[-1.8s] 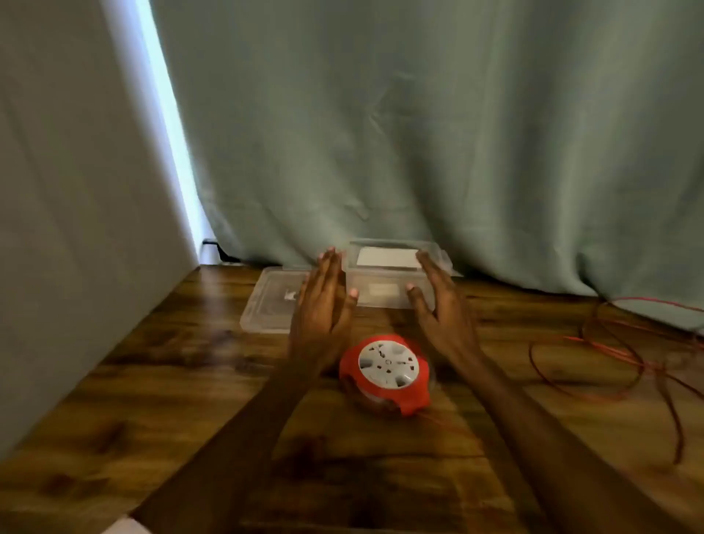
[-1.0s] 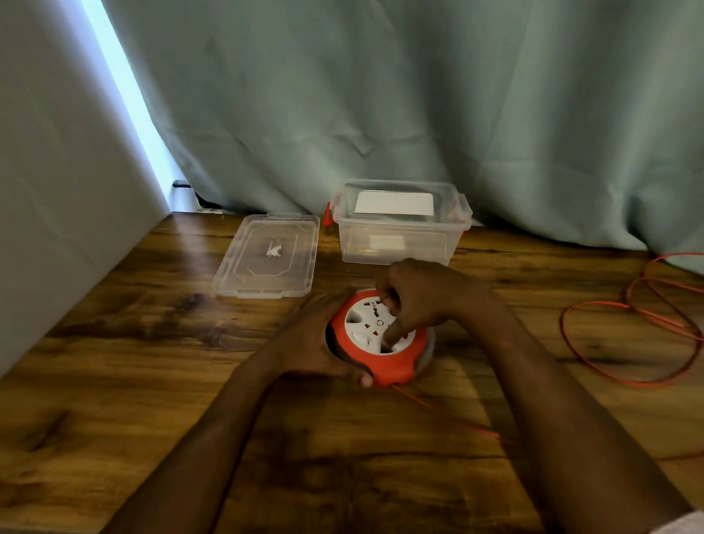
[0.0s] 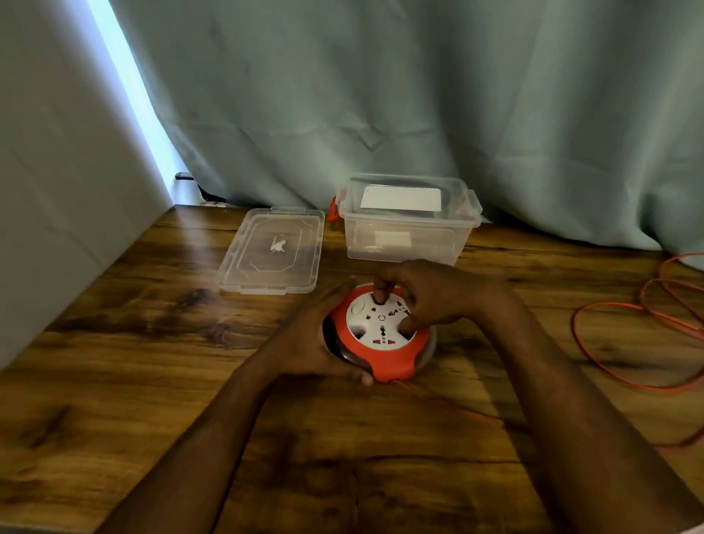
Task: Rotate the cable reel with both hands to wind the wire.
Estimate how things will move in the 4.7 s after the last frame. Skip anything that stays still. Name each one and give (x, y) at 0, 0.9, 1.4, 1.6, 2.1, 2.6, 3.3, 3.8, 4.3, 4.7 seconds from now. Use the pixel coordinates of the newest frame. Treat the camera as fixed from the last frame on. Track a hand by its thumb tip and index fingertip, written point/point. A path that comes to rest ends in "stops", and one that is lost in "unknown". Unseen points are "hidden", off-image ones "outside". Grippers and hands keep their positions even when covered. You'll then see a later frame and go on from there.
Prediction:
long orange wire: (649, 315) (648, 314) (660, 317) (663, 315) (658, 314) (659, 315) (661, 319) (666, 321) (688, 327) (681, 326)
left hand: (371, 382)/(358, 279) (371, 382)/(362, 280) (367, 384)/(363, 281) (370, 382)/(365, 282) (371, 383)/(372, 285) (371, 386)/(364, 282) (368, 383)/(358, 280) (371, 383)/(363, 282) (365, 386)/(362, 290) (367, 382)/(358, 285)
right hand: (396, 329)/(377, 297) (398, 333)/(381, 296) (392, 341)/(397, 306) (377, 340)/(403, 323) (397, 327)/(380, 281) (396, 341)/(384, 266) (361, 327)/(406, 330) (398, 335)/(379, 290) (395, 341)/(385, 273) (373, 339)/(402, 320)

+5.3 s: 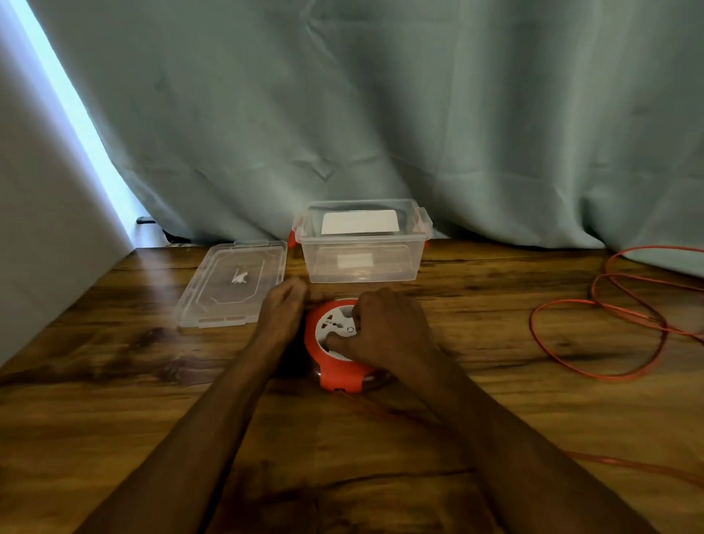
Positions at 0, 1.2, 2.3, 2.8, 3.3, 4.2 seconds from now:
long orange wire: (607, 308) (576, 313) (577, 325) (584, 325) (580, 326) (579, 328)
left hand: (303, 279)/(316, 297) (324, 291)/(332, 284) (322, 290)/(332, 298) (320, 288)/(330, 295) (319, 288)/(331, 295) (324, 293)/(334, 301)
right hand: (320, 333)/(346, 308) (361, 352)/(347, 292) (319, 331)/(364, 322) (362, 335)/(344, 296) (353, 343)/(348, 305) (367, 341)/(337, 298)

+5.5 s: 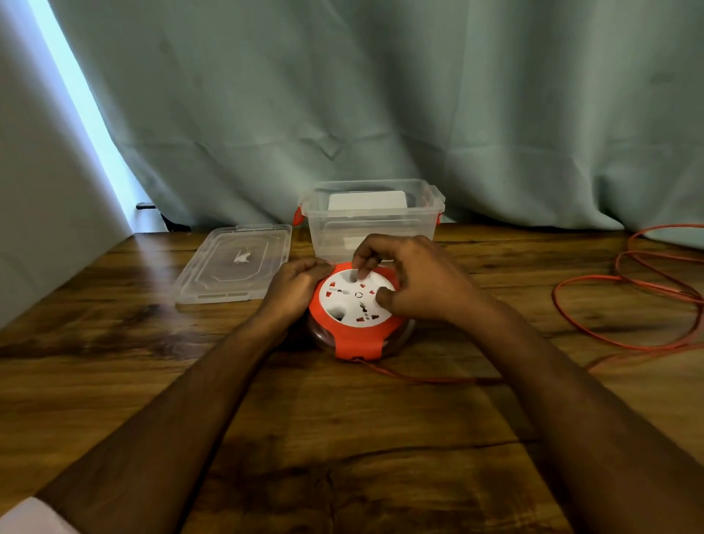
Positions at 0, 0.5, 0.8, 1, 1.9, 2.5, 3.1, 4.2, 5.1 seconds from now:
long orange wire: (629, 282) (621, 284) (617, 285) (617, 284) (605, 287) (603, 288) (602, 284) (591, 284) (588, 282)
right hand: (375, 298)/(357, 270) (381, 312)/(352, 241) (376, 323)/(358, 248) (366, 323)/(363, 256) (336, 306)/(380, 310) (382, 312)/(348, 259) (369, 320)/(353, 258) (333, 302)/(369, 289) (379, 315)/(352, 256)

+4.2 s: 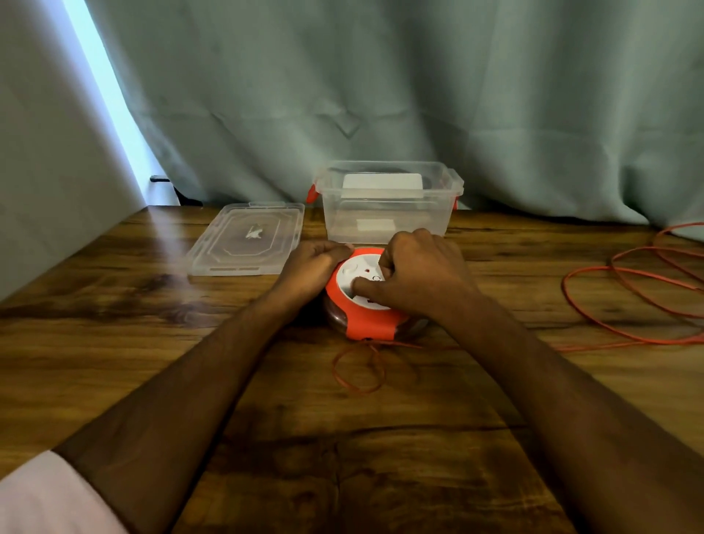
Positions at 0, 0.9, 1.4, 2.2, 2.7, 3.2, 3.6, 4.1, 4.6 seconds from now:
long orange wire: (620, 272) (617, 271) (611, 272) (608, 267) (614, 270) (609, 268) (612, 268) (598, 267) (595, 266)
right hand: (347, 280)/(384, 269) (393, 296)/(368, 235) (363, 299)/(392, 278) (363, 288)/(375, 303) (443, 319)/(443, 304) (400, 297)/(358, 252) (389, 310)/(374, 240) (350, 293)/(394, 293) (396, 299)/(369, 247)

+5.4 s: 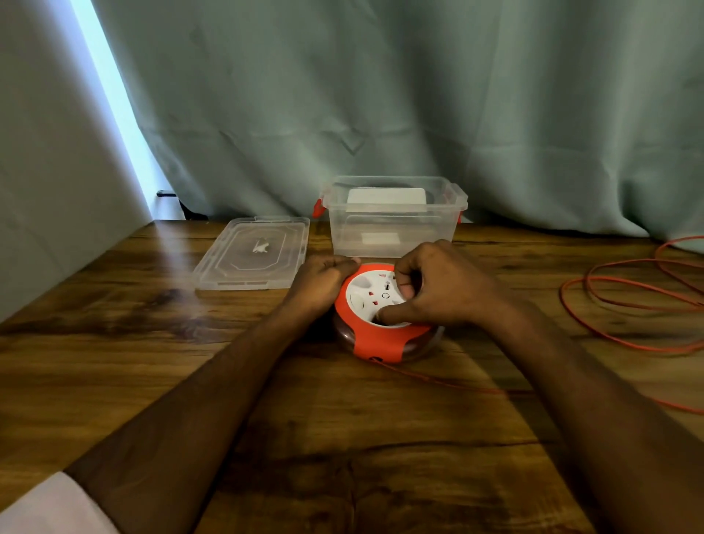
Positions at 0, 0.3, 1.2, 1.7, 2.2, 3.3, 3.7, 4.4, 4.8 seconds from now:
long orange wire: (603, 280) (600, 280) (601, 279) (599, 278) (600, 278) (593, 278) (594, 277) (592, 278) (588, 279)
right hand: (377, 317)/(411, 300) (353, 299)/(397, 293) (394, 319)/(384, 256) (360, 306)/(405, 305) (405, 301)/(381, 274) (360, 299)/(405, 303) (391, 293)/(388, 275) (398, 316)/(403, 275) (378, 316)/(414, 297)

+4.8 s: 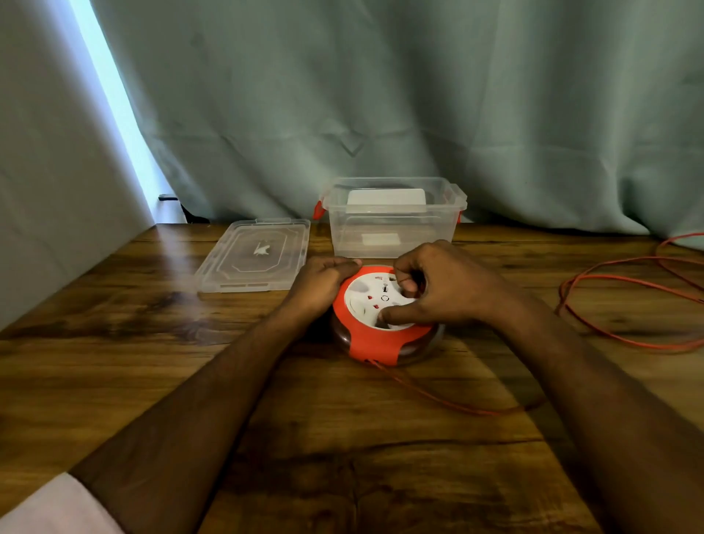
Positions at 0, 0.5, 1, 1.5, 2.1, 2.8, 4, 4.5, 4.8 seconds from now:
long orange wire: (587, 277) (586, 276) (583, 277) (584, 277) (583, 310) (599, 313) (602, 327) (607, 337) (608, 339)
right hand: (379, 316)/(415, 297) (358, 300)/(404, 305) (403, 312)/(390, 271) (391, 323)/(389, 258) (360, 310)/(408, 300) (406, 313)/(385, 265) (381, 314)/(401, 278) (381, 285)/(389, 267) (411, 303)/(383, 250)

